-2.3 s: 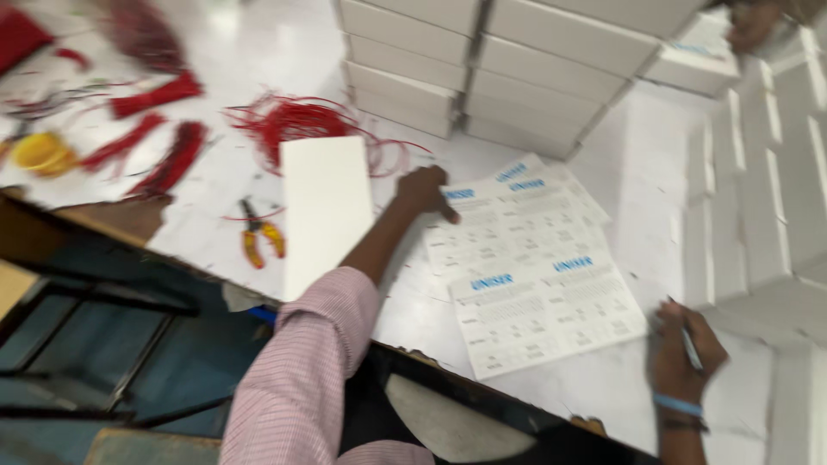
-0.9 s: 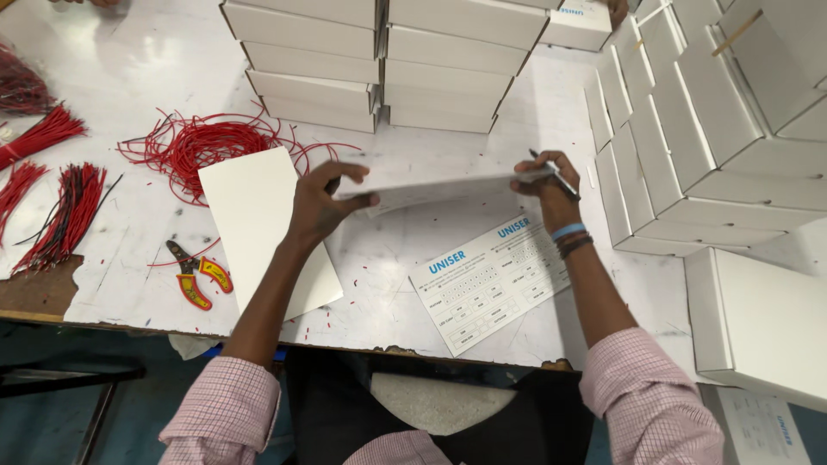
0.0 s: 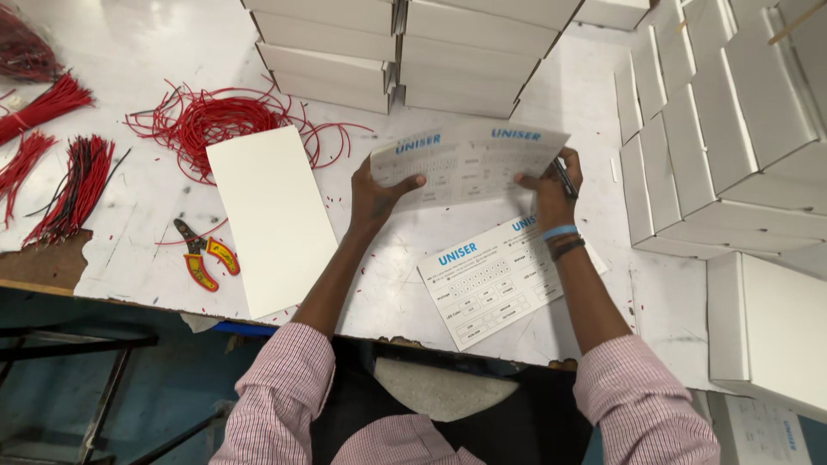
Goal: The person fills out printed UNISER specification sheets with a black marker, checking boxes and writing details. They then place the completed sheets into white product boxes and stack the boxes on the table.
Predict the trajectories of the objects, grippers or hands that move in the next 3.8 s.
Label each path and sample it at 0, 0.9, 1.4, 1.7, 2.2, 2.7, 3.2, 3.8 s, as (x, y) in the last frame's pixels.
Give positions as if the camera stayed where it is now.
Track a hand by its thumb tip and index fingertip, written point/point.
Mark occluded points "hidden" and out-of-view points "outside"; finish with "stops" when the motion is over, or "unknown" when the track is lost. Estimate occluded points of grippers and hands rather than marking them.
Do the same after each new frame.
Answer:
black marker: (565, 178) (575, 264) (517, 293) (517, 296) (518, 295) (512, 302) (506, 298) (555, 290)
stack of printed UNISER sheets: (468, 165) (455, 171) (447, 172) stops
left hand: (424, 181)/(403, 161) (423, 181)/(392, 183) (422, 241)/(414, 243) (438, 271)/(420, 250) (421, 297)/(413, 285) (425, 243)/(423, 231) (445, 259)/(434, 252) (444, 262)/(431, 255)
right hand: (518, 173)/(548, 152) (567, 230)/(534, 232) (491, 280)/(495, 271) (490, 279)/(494, 272) (491, 278)/(496, 270) (483, 286)/(482, 293) (479, 284)/(480, 293) (529, 270)/(527, 281)

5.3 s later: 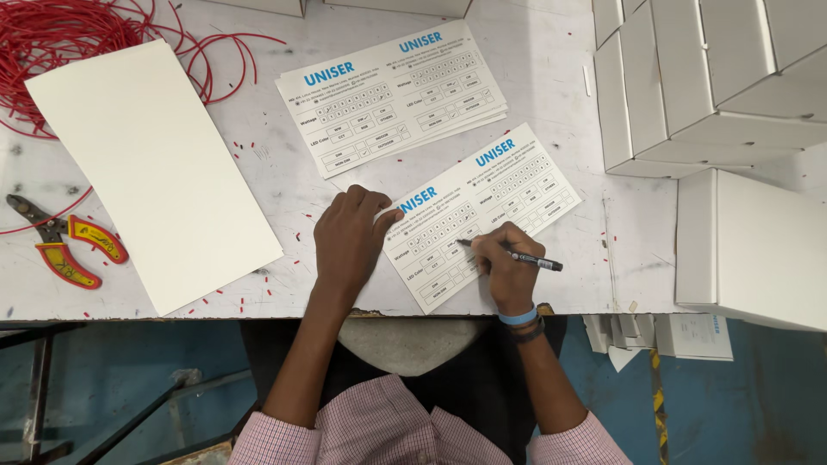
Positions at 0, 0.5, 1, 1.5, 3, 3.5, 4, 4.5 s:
black marker: (510, 254) (528, 269) (478, 54) (528, 215) (513, 295) (543, 261) (562, 255) (548, 192)
right hand: (481, 239)/(482, 251) (501, 249)/(498, 251) (448, 54)/(445, 30) (492, 200)/(497, 187) (481, 279)/(481, 286) (515, 246)/(515, 258) (536, 236)/(536, 250) (521, 180)/(525, 193)

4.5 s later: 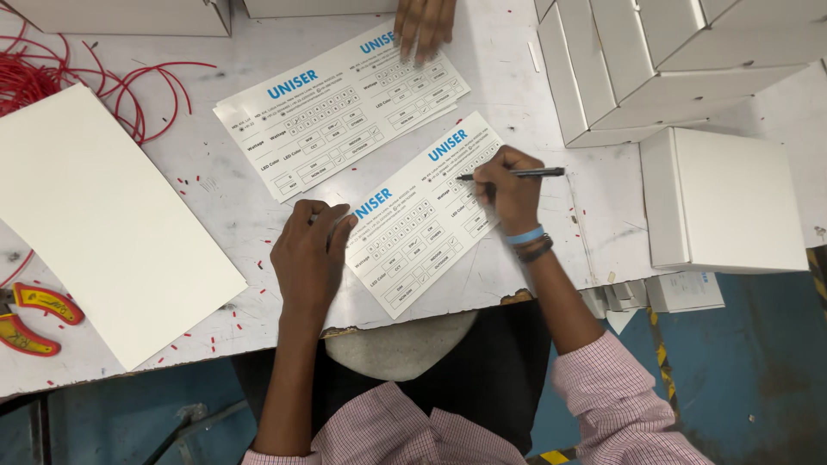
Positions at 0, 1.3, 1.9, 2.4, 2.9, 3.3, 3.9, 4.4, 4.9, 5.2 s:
black marker: (512, 174) (558, 172) (552, 169) (546, 165) (546, 182) (542, 181) (555, 217) (577, 213) (571, 183) (588, 185)
right hand: (483, 167)/(489, 180) (529, 161)/(533, 174) (524, 157)/(528, 168) (518, 153)/(521, 164) (519, 170)/(523, 181) (510, 172)/(517, 184) (527, 205)/(530, 218) (552, 191)/(553, 205) (541, 173)/(549, 186) (563, 166)/(565, 179)

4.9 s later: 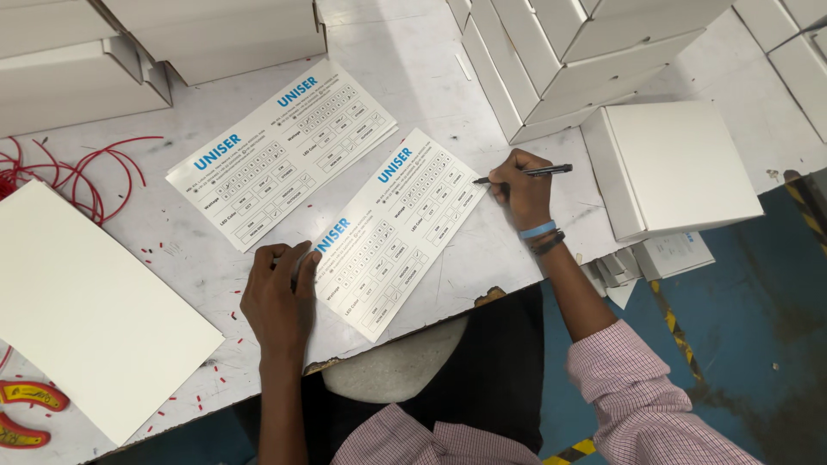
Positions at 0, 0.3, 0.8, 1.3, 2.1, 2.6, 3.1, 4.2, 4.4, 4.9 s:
black marker: (523, 174) (539, 173) (550, 152) (549, 145) (492, 174) (468, 184) (289, 185) hidden outside outside
printed UNISER label sheet: (394, 234) (394, 234) (390, 219) outside (284, 154) (290, 139) stops
printed UNISER label sheet: hidden hidden (398, 273) (398, 273) (398, 273) (379, 261) outside outside stops
left hand: (317, 256)/(305, 248) (316, 256)/(306, 248) (281, 236)/(274, 243) outside (184, 149)/(174, 153) (343, 274)/(305, 260) outside outside outside outside
right hand: (494, 170)/(504, 181) (512, 160)/(517, 172) (527, 138)/(529, 139) (528, 137)/(527, 135) (463, 172)/(477, 158) (442, 209)/(467, 171) (276, 204)/(285, 158) outside outside outside/(34, 236)

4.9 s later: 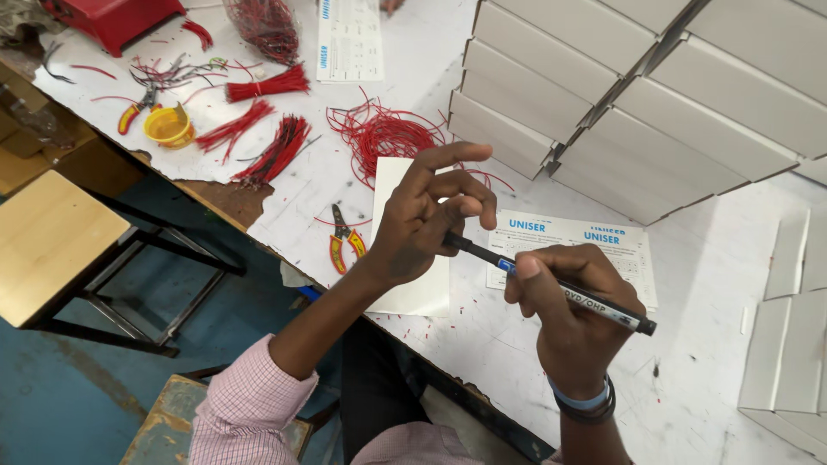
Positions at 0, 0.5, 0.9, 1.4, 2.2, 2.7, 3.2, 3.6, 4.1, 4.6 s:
black marker: (569, 292) (487, 277) (372, 48) (387, 68) (387, 68) hidden hidden hidden hidden hidden
stack of printed UNISER sheets: (572, 256) (572, 256) (572, 256) (572, 256) (544, 259) (524, 305) (522, 322) (538, 355) (541, 344) (552, 355)
printed UNISER label sheet: (572, 261) (572, 261) (572, 261) (572, 261) (548, 267) (524, 311) (518, 325) (531, 356) (533, 346) (539, 353)
left hand: (475, 200)/(483, 144) (452, 231)/(465, 210) (359, 35)/(368, 41) (401, 221)/(371, 199) (466, 232)/(456, 178) (486, 292)/(503, 246) (478, 263)/(474, 249) (480, 293)/(481, 272) (483, 309)/(476, 279) (488, 313)/(481, 287)
right hand: (531, 256)/(531, 262) (442, 260)/(447, 250) (484, 331)/(488, 316) (534, 346)/(542, 320) (578, 280)/(611, 270) (566, 354)/(639, 341) outside outside outside outside

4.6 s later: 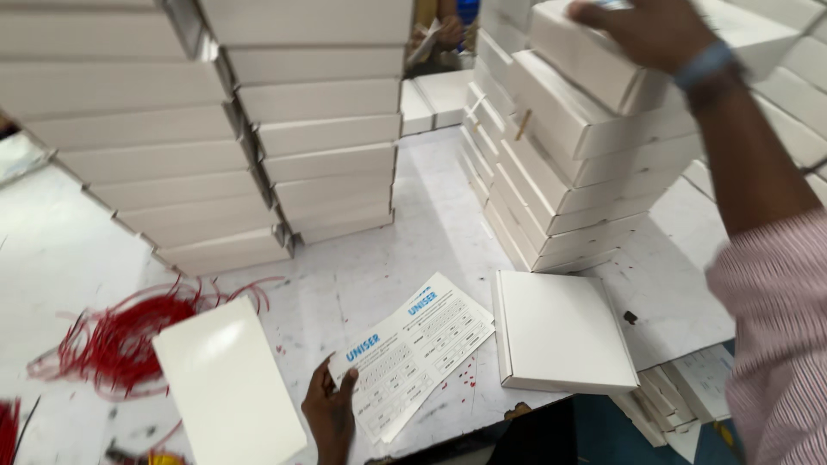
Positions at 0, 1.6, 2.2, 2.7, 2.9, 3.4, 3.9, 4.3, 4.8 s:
stack of printed UNISER sheets: (411, 355) (393, 335) stops
printed UNISER label sheet: (413, 359) (413, 359) (383, 369) (402, 365) (421, 378) (441, 408) (425, 341) (390, 339) (394, 339)
white product box with UNISER label: (659, 45) (572, 45) (572, 45) hidden hidden hidden hidden hidden hidden
single UNISER sticker label: hidden hidden hidden hidden hidden hidden (255, 391) (245, 430) (537, 381)
left hand: (354, 371)/(335, 357) (337, 369)/(334, 364) (411, 356)/(381, 334) (418, 369)/(387, 341) (420, 375)/(395, 345) (422, 391)/(418, 376) (170, 436)/(188, 438) (192, 462)/(209, 456) (498, 367)/(481, 341)
right hand: (572, 42)/(570, 11) (404, 107)/(409, 92) (414, 344)/(408, 340) (441, 377)/(430, 349) (442, 380)/(425, 356) (443, 389)/(425, 373) (452, 327)/(440, 306) (404, 318)/(393, 293) (566, 383)/(563, 365)

